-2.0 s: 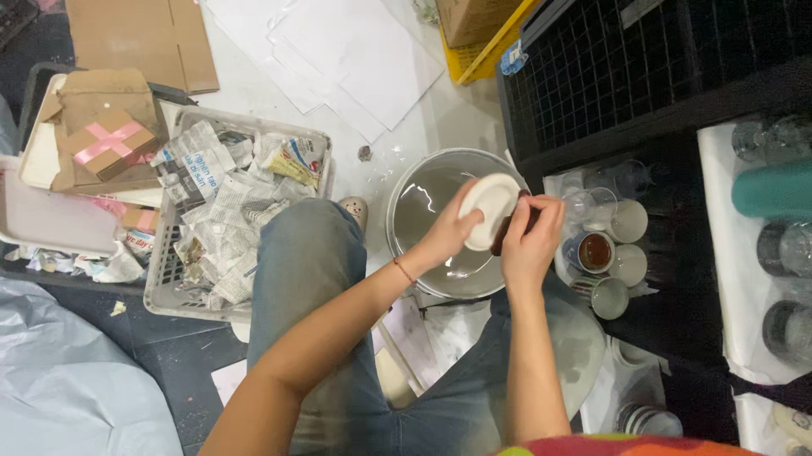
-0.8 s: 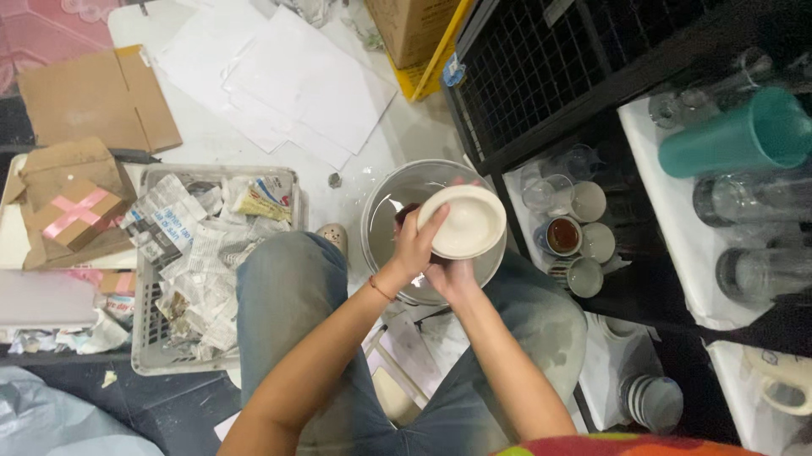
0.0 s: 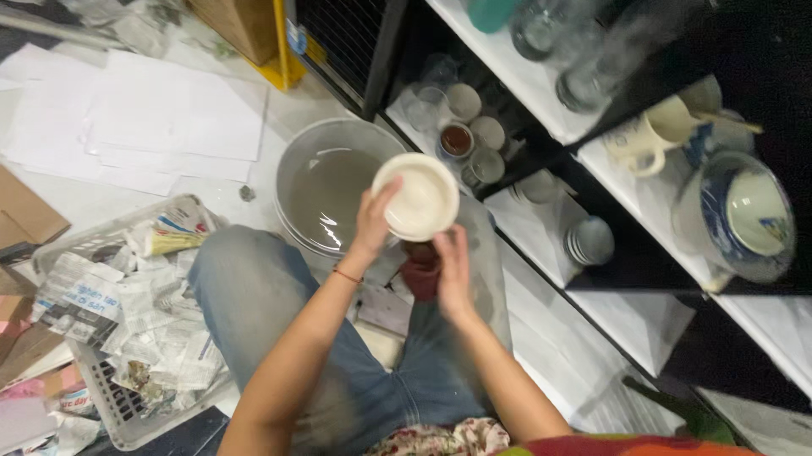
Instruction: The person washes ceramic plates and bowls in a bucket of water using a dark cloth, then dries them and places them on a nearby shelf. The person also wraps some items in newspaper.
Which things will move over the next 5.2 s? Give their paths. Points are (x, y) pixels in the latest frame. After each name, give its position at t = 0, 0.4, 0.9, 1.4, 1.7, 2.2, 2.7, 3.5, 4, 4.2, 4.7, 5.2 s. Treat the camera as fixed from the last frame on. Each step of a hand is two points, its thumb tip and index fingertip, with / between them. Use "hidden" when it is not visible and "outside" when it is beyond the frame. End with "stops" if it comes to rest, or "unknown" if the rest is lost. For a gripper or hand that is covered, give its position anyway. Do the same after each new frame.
small cream ceramic dish: (416, 196) (532, 287) (756, 262) outside (789, 148) (777, 141) (789, 143) (789, 143) hidden hidden hidden hidden
dark maroon cloth: (421, 270) (520, 346) (708, 330) (783, 226) (769, 203) (774, 201) (768, 205) (612, 287) (559, 245) (551, 232) (548, 244) (533, 247)
white saucer with blue cartoon figures: (538, 186) (538, 186) (538, 186) (538, 186) (538, 186) (538, 186) (538, 186) (538, 186) (538, 186) (538, 186) (548, 204) (561, 225)
left hand: (395, 185)/(407, 183) (537, 268)/(526, 248) (723, 258)/(710, 229) (766, 163)/(763, 132) (730, 155)/(736, 123) (716, 156)/(724, 123) (721, 177)/(752, 136) (611, 257)/(618, 249) (572, 252)/(541, 236) (559, 234)/(544, 223) (539, 220)/(533, 226) (526, 215)/(527, 230)
right hand: (439, 244)/(432, 234) (541, 307)/(526, 304) (766, 295)/(726, 285) outside/(783, 183) (811, 161)/(755, 168) (805, 162)/(761, 176) (789, 165)/(742, 178) (634, 285)/(628, 265) (585, 258)/(564, 256) (575, 229)/(559, 233) (569, 216)/(559, 224) (566, 220)/(557, 226)

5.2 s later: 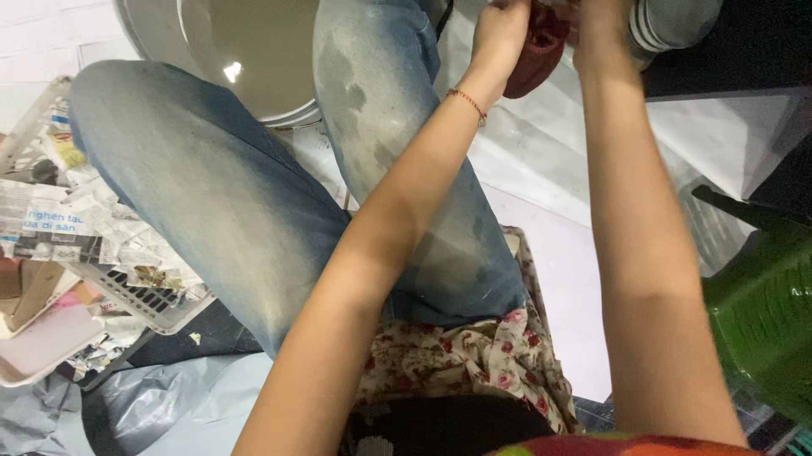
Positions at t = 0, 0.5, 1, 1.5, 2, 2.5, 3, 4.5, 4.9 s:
dark maroon cloth: (538, 48) (462, 153) (37, 4) (14, 48) (113, 37) stops
white saucer with blue cartoon figures: outside (579, 100) outside outside outside (230, 8) outside (240, 6) (248, 4)
left hand: outside/(529, 14) (443, 93)/(482, 77) (47, 23)/outside outside (229, 21)/(208, 5) outside/(220, 5) outside/(236, 10) outside/(257, 18) outside/(236, 0)
right hand: outside (631, 115)/(618, 72) outside outside outside (287, 15)/outside (266, 27)/outside outside outside/(295, 1)

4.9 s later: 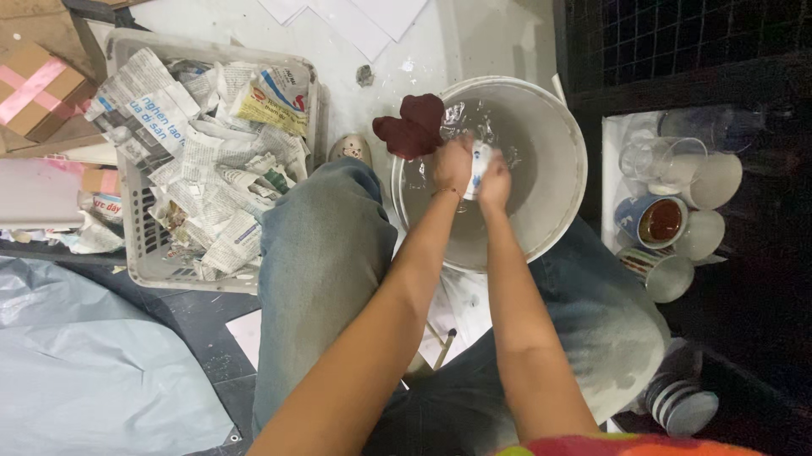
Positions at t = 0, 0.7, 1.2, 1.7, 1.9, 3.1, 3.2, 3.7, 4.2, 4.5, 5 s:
dark maroon cloth: (410, 127) (410, 127) (410, 127) (410, 127) (410, 127) (410, 127) (410, 127) (410, 127) (401, 147) (398, 154) (541, 234)
white saucer with blue cartoon figures: (478, 168) (501, 181) (545, 197) (539, 201) (536, 193) (514, 184) (509, 181) (470, 161) (479, 170) (484, 176) (495, 188)
left hand: (472, 130)/(464, 146) (483, 151)/(486, 158) (523, 187)/(527, 175) (518, 174)/(534, 172) (506, 167)/(529, 167) (509, 154)/(565, 132) (514, 157)/(553, 132) (502, 201)/(480, 183) (496, 188)/(483, 171) (493, 183)/(483, 178) (463, 139)/(520, 145)
right hand: (495, 153)/(484, 166) (521, 167)/(516, 167) (540, 210)/(593, 173) (527, 192)/(586, 175) (539, 201)/(580, 174) (482, 233)/(513, 170) (485, 232)/(518, 175) (444, 194)/(463, 168) (414, 168)/(425, 124) (412, 158)/(421, 136) (559, 260)/(591, 245)

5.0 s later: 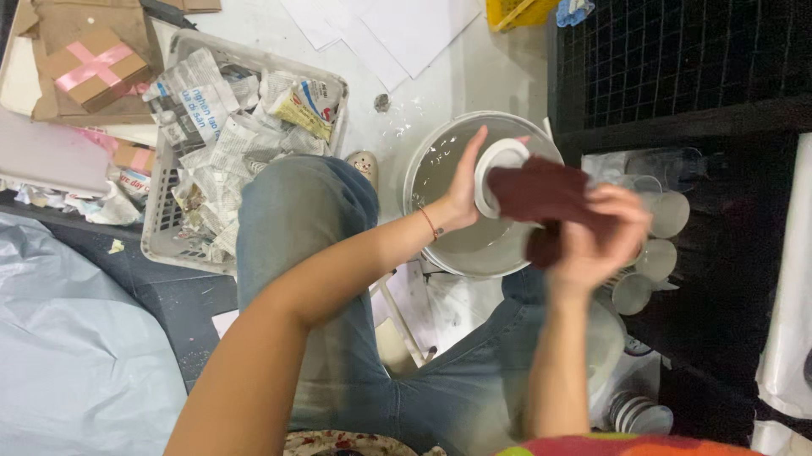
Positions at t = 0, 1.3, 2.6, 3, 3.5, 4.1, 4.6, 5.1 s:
dark maroon cloth: (546, 200) (502, 161) (503, 162) (532, 153) (526, 186) (552, 194) (576, 185) (511, 194)
white saucer with blue cartoon figures: (504, 177) (517, 149) (486, 129) (505, 148) (497, 145) (527, 165) (542, 173) (542, 162)
left hand: (482, 131)/(527, 144) (496, 101)/(542, 102) (477, 84)/(506, 76) (501, 105)/(541, 99) (493, 115)/(521, 92) (515, 140)/(549, 122) (493, 150)/(523, 179) (506, 137)/(528, 156)
right hand: (562, 210)/(587, 198) (500, 163)/(512, 143) (498, 193)/(497, 172) (532, 162)/(544, 143) (564, 184)/(556, 172) (549, 172)/(574, 143) (573, 181)/(603, 179) (463, 205)/(478, 186)

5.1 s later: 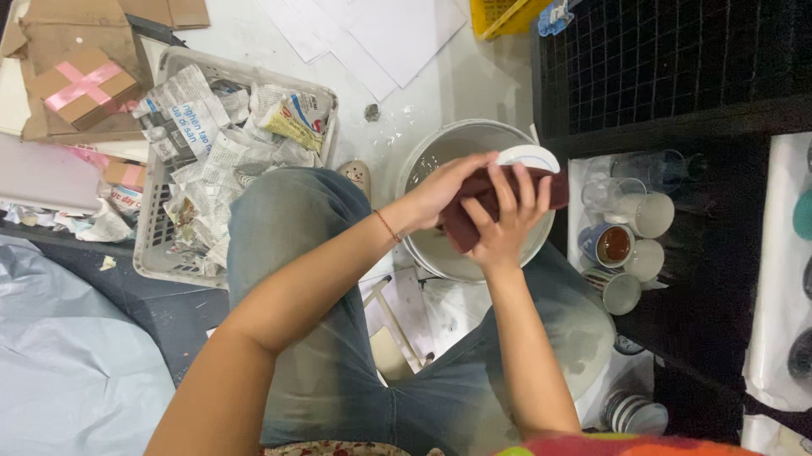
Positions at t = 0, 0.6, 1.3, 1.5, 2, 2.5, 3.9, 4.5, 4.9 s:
dark maroon cloth: (495, 203) (500, 167) (546, 163) (524, 203) (535, 203) (537, 211) outside outside outside
white saucer with blue cartoon figures: (524, 170) (530, 161) (496, 149) (509, 157) (495, 202) (529, 171) outside outside outside
left hand: (488, 147)/(511, 164) (481, 144)/(505, 157) (463, 128)/(492, 134) (477, 136)/(504, 138) (502, 198)/(507, 195) (501, 138)/(522, 141) outside outside outside
right hand: (449, 214)/(463, 195) (478, 185)/(495, 158) (523, 185)/(538, 161) (566, 182)/(550, 163) (520, 200)/(533, 185) (585, 184)/(573, 164) outside outside outside

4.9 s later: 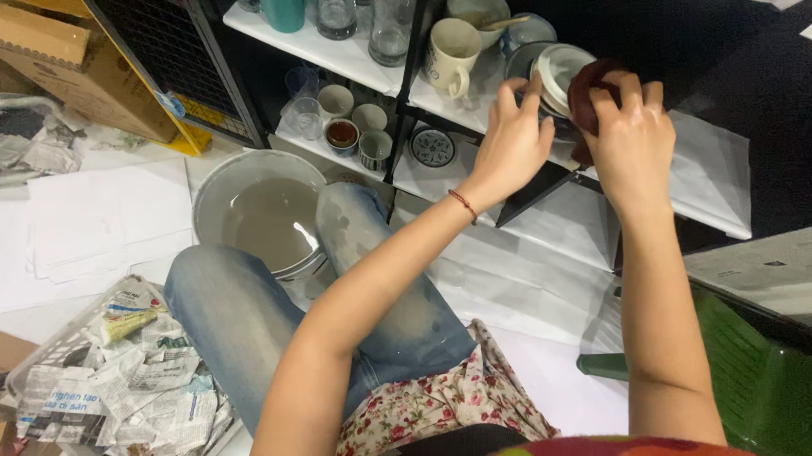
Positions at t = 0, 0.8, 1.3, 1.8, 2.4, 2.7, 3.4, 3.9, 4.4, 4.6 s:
dark maroon cloth: (591, 101) (585, 180) (462, 225) (375, 181) (395, 182) (396, 188) (329, 187) (155, 218) (138, 252) (137, 254)
white saucer with blue cartoon figures: (566, 77) (556, 108) (556, 108) hidden hidden hidden hidden hidden hidden hidden
blue floral patterned saucer: (431, 147) (431, 147) (431, 147) (431, 147) hidden hidden (364, 194) (215, 210) (208, 234) (229, 234)
left hand: (548, 125)/(533, 75) (560, 153)/(555, 91) (468, 227)/(452, 179) (370, 184)/(364, 174) (396, 183)/(385, 182) (391, 186)/(383, 185) (306, 183)/(324, 172) (145, 215)/(154, 217) (102, 256)/(108, 260) (95, 272)/(92, 274)
right hand: (583, 127)/(595, 99) (582, 171)/(599, 167) (477, 239)/(467, 187) (399, 206)/(401, 196) (416, 165)/(419, 168) unknown

